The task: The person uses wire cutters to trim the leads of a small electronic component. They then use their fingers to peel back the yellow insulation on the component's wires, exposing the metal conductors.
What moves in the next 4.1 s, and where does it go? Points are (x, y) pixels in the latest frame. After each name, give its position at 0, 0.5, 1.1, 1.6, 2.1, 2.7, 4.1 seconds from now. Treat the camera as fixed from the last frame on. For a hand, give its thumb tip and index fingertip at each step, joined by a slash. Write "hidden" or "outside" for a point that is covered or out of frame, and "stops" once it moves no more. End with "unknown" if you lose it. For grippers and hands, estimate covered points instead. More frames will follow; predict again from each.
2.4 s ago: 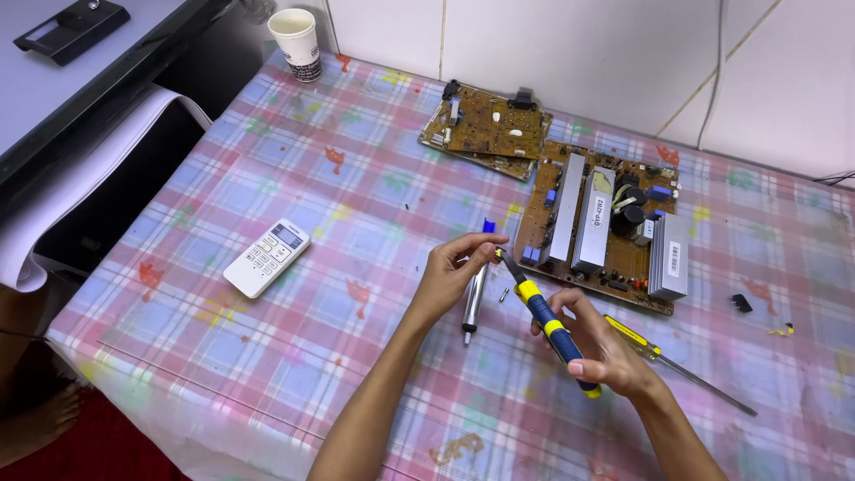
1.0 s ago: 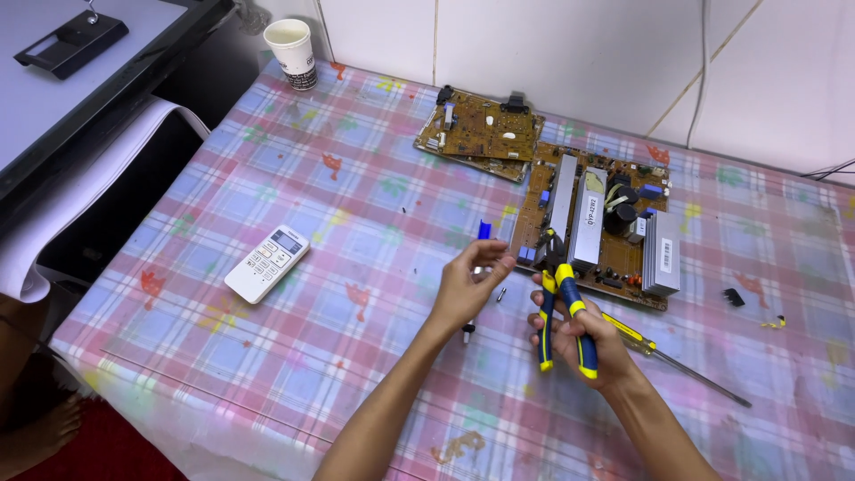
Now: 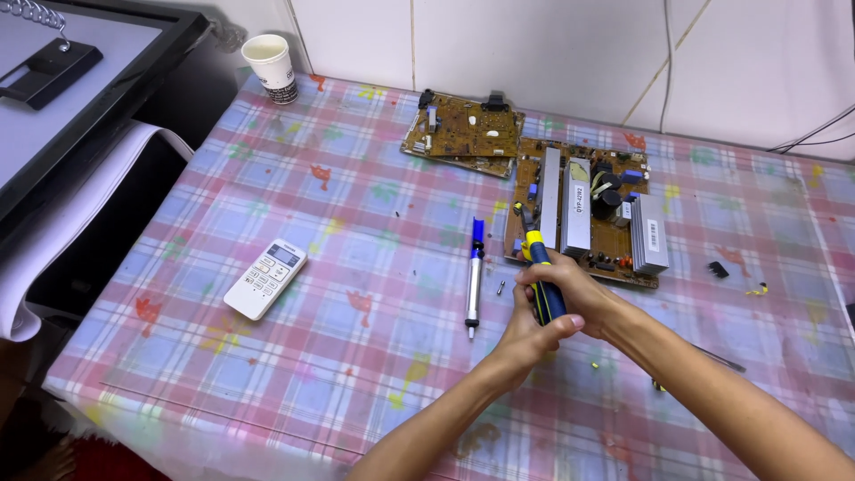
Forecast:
blue and yellow wire cutters: (541, 267) (547, 271) (589, 323) (581, 342) (572, 327) (594, 328) (594, 328)
small yellow and black electronic component: (518, 207) (469, 190) (410, 169) (412, 165) (535, 246) (569, 291) (568, 290)
left hand: (584, 313)/(542, 282) (588, 330)/(543, 287) (533, 286)/(522, 258) (410, 172)/(407, 165) (529, 258)/(521, 233) (559, 297)/(549, 277) (561, 302)/(554, 282)
right hand: (524, 281)/(517, 267) (528, 293)/(523, 270) (572, 329)/(552, 305) (570, 361)/(548, 330) (566, 334)/(574, 303) (567, 298)/(569, 285) (582, 296)/(581, 288)

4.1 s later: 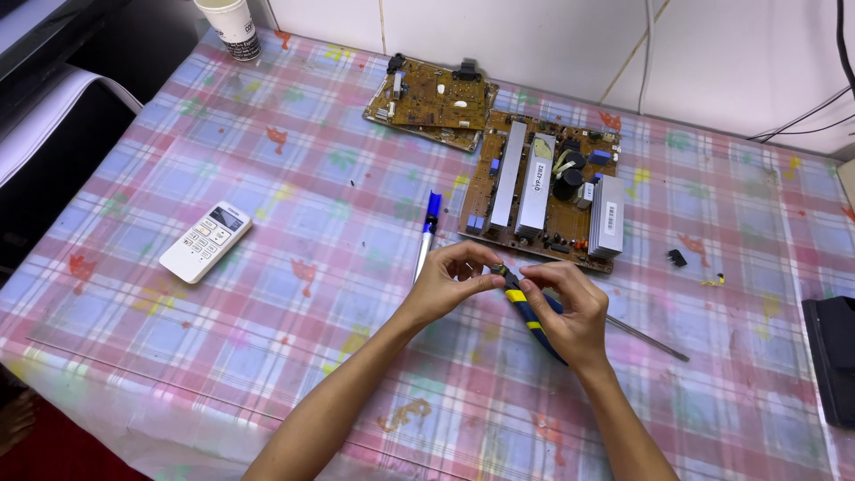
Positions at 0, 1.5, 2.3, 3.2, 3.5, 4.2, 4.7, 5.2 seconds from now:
blue and yellow wire cutters: (532, 313) (595, 266) (509, 335) (512, 323) (511, 321) (515, 324) (515, 316) (518, 309)
small yellow and black electronic component: (500, 269) (448, 215) (457, 224) (475, 237) (476, 239) (481, 242) (476, 239) (486, 232)
left hand: (505, 282)/(500, 261) (451, 224)/(451, 205) (459, 233)/(460, 219) (474, 242)/(476, 229) (476, 243)/(476, 231) (480, 248)/(483, 236) (477, 246)/(479, 227) (476, 241)/(475, 223)
right hand: (524, 278)/(525, 268) (618, 286)/(601, 280) (508, 341)/(489, 358) (514, 338)/(477, 330) (521, 335)/(472, 341) (538, 329)/(481, 346) (535, 344)/(507, 303) (532, 336)/(485, 288)

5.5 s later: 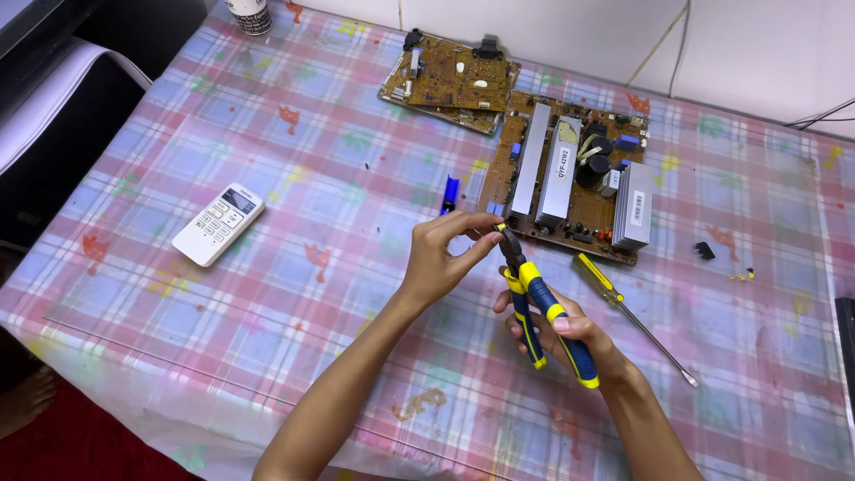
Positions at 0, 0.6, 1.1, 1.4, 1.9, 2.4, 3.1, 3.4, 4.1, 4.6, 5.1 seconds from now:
blue and yellow wire cutters: (537, 303) (538, 305) (527, 290) (532, 295) (539, 295) (540, 293) (537, 295) (527, 299) (529, 311) (537, 290) (520, 221)
small yellow and black electronic component: (501, 227) (494, 227) (484, 215) (483, 215) (489, 223) (486, 219) (485, 220) (487, 221) (490, 235) (519, 207) (531, 135)
left hand: (498, 232)/(502, 220) (490, 230)/(496, 219) (481, 223)/(484, 209) (479, 222)/(482, 210) (486, 230)/(488, 218) (482, 227)/(484, 214) (484, 227)/(486, 214) (484, 228)/(486, 216) (485, 240)/(488, 229) (502, 243)/(491, 204) (542, 307)/(519, 263)
right hand: (558, 331)/(503, 285) (567, 328)/(506, 280) (528, 327)/(506, 309) (585, 321)/(509, 293) (612, 313)/(513, 296) (612, 312)/(522, 299) (586, 323)/(534, 286) (568, 328)/(507, 274) (536, 339)/(499, 296) (544, 325)/(507, 261) (500, 243)/(492, 192)

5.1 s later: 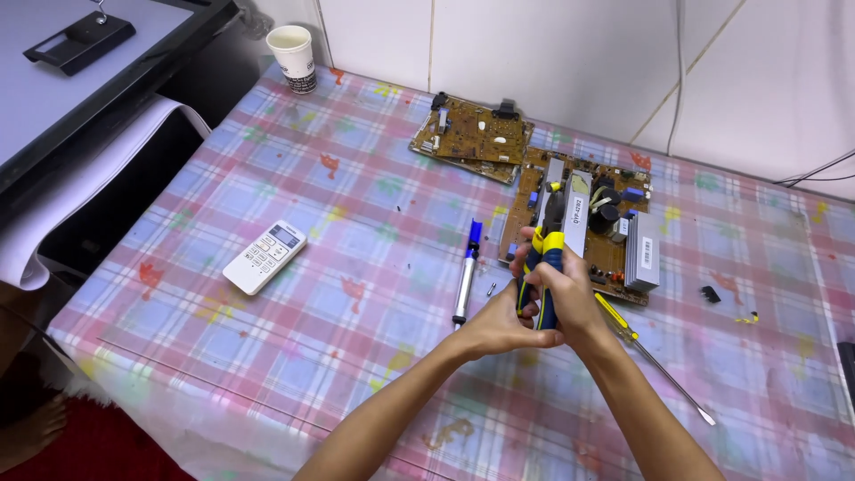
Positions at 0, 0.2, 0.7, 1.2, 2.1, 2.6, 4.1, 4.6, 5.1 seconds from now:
blue and yellow wire cutters: (545, 259) (537, 252) (540, 254) (541, 259) (501, 236) (495, 229) (518, 246) (522, 245) (539, 304)
small yellow and black electronic component: (554, 186) (545, 183) (552, 188) (554, 193) (484, 178) (481, 176) (556, 129) stops
left hand: (568, 336)/(543, 297) (563, 324)/(539, 295) (560, 318)/(534, 297) (567, 328)/(538, 302) (532, 286)/(523, 274) (540, 303)/(514, 275) (535, 309)/(510, 285) (519, 303)/(503, 285) (502, 326)/(490, 315)
right hand: (528, 278)/(519, 233) (516, 249)/(514, 237) (514, 250)/(513, 244) (511, 266)/(509, 261) (479, 256)/(484, 260) (480, 245)/(485, 260) (551, 170)/(549, 187) (559, 142)/(545, 132) (582, 125)/(564, 123)

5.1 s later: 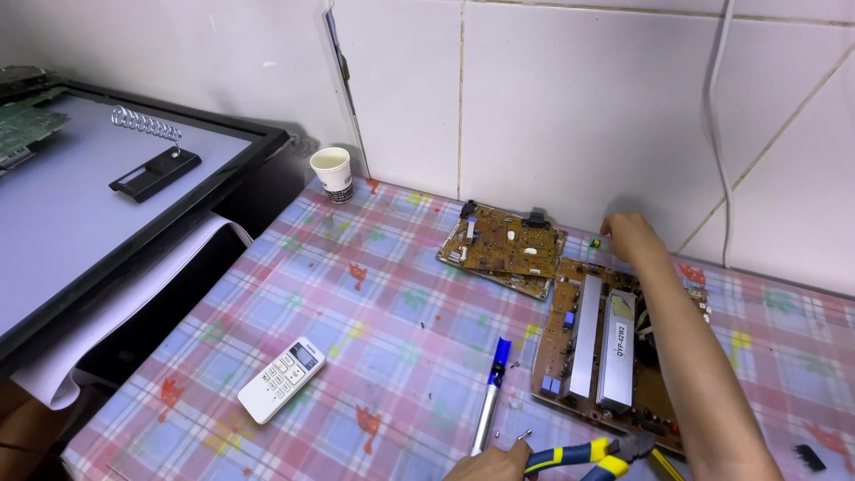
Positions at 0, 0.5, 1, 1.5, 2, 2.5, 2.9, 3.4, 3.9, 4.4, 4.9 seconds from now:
blue and yellow wire cutters: (585, 461) (573, 473) outside outside stops
small yellow and black electronic component: (594, 243) (597, 269) (603, 316) (728, 400) (704, 430) (707, 442) (705, 440) (720, 462) (740, 465) (728, 460) (734, 471)
left hand: outside/(526, 466) (539, 479)/(511, 469) outside/(524, 459) (650, 473)/(644, 445) (710, 459)/(696, 445) (711, 464)/(717, 464) (705, 457)/(715, 451) (708, 465)/(728, 479) outside outside outside
right hand: (624, 240)/(603, 236) (603, 250)/(591, 252) (609, 330)/(602, 305) (728, 424)/(726, 388) (708, 445)/(696, 396) (713, 451)/(721, 422) (705, 452)/(713, 423) (707, 467)/(737, 462) (728, 468)/(769, 465) (725, 464)/(742, 461) (748, 469)/(746, 465)

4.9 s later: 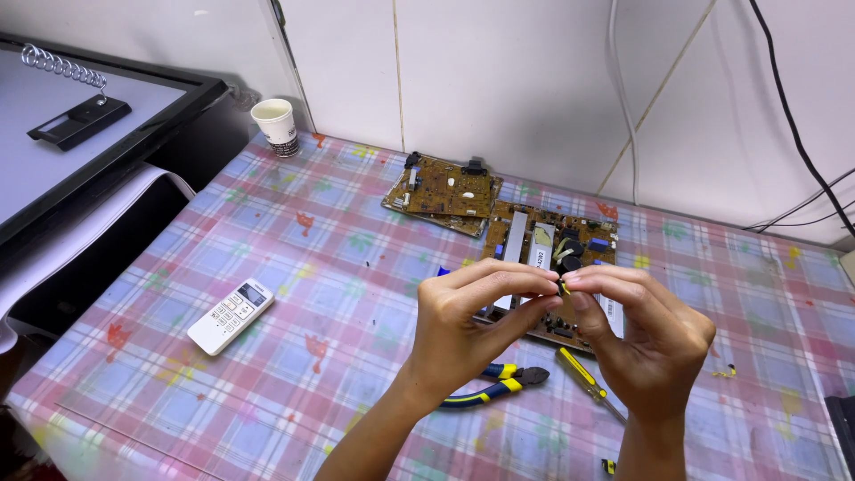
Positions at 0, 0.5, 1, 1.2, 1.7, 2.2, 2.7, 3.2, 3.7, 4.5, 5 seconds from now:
small yellow and black electronic component: (562, 287) (556, 286) (557, 297) (565, 309) (559, 310) (561, 307) (553, 295) (555, 298) (559, 308) (558, 309) (562, 316)
left hand: (556, 299)/(552, 292) (554, 299)/(542, 289) (556, 310)/(548, 299) (561, 320)/(557, 314) (548, 309)/(550, 305) (558, 316)/(546, 302) (552, 306)/(541, 290) (555, 310)/(544, 295) (560, 318)/(550, 302) (561, 316)/(552, 306) (563, 316)/(559, 306)
right hand: (575, 289)/(575, 287) (557, 297)/(571, 289) (569, 294)/(572, 302) (580, 305)/(577, 313) (566, 324)/(568, 311) (574, 321)/(578, 313) (554, 305)/(564, 302) (561, 309)/(567, 300) (564, 322)/(571, 308) (565, 321)/(566, 310) (566, 313)/(569, 316)

